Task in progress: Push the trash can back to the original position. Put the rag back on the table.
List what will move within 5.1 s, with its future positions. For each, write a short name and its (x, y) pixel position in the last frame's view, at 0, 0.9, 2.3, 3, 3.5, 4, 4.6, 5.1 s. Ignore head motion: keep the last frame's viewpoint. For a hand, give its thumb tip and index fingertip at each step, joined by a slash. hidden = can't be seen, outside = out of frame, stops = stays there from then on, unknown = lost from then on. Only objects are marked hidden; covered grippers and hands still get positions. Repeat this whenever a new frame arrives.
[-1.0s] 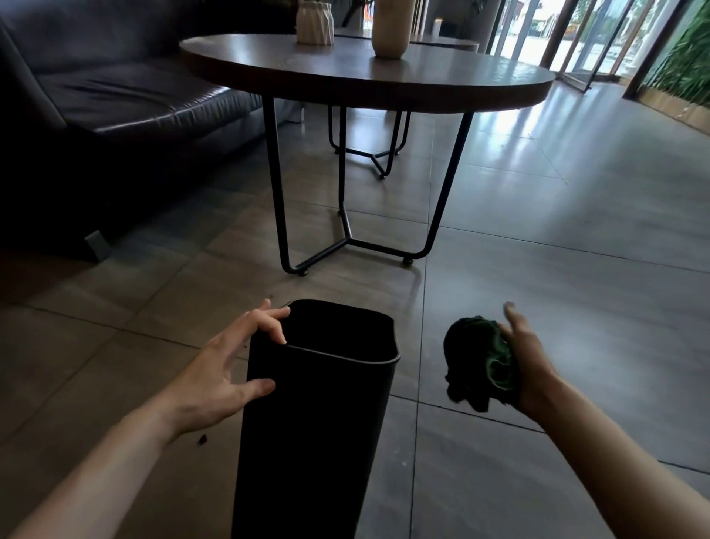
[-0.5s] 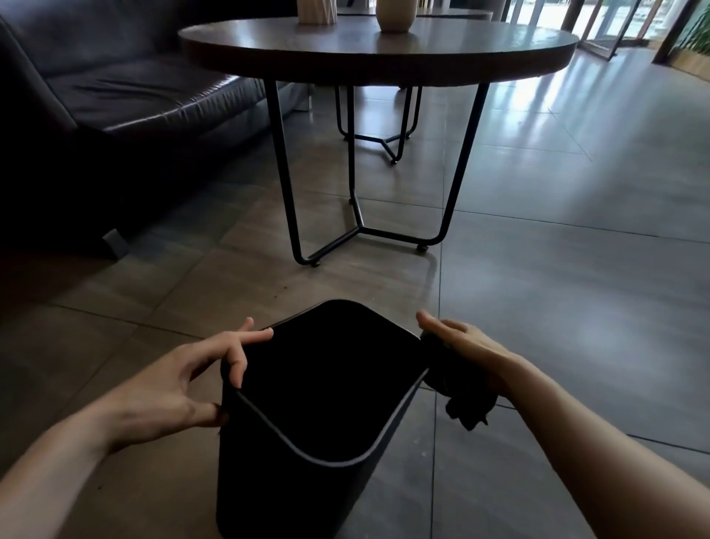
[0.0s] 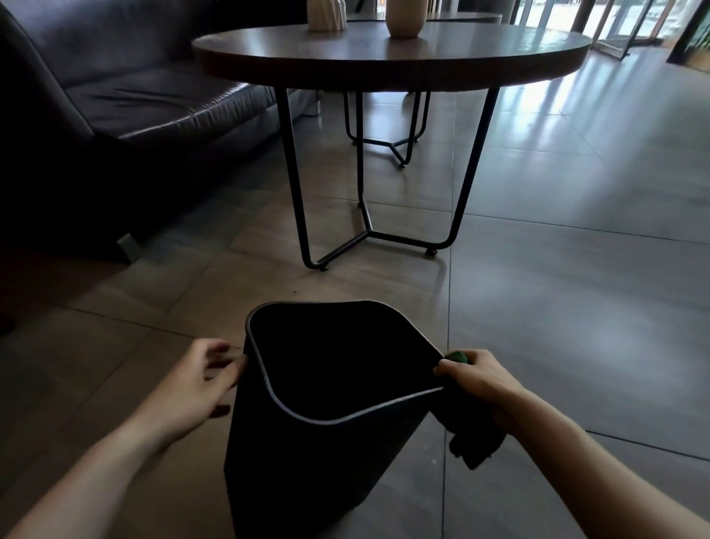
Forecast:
black trash can: (327, 417) (375, 335) (358, 304) stops
green rag: (467, 413) (465, 367) (392, 281) (401, 322) (471, 244) hidden hidden outside
left hand: (246, 356)/(240, 342) (316, 307)/(296, 280) (399, 300)/(383, 256) (361, 349)/(388, 303) (389, 238)/(449, 168) unknown
right hand: (436, 372)/(436, 378) (451, 305)/(455, 314) (395, 330)/(399, 261) (421, 334)/(404, 298) (539, 276)/(469, 214) unknown

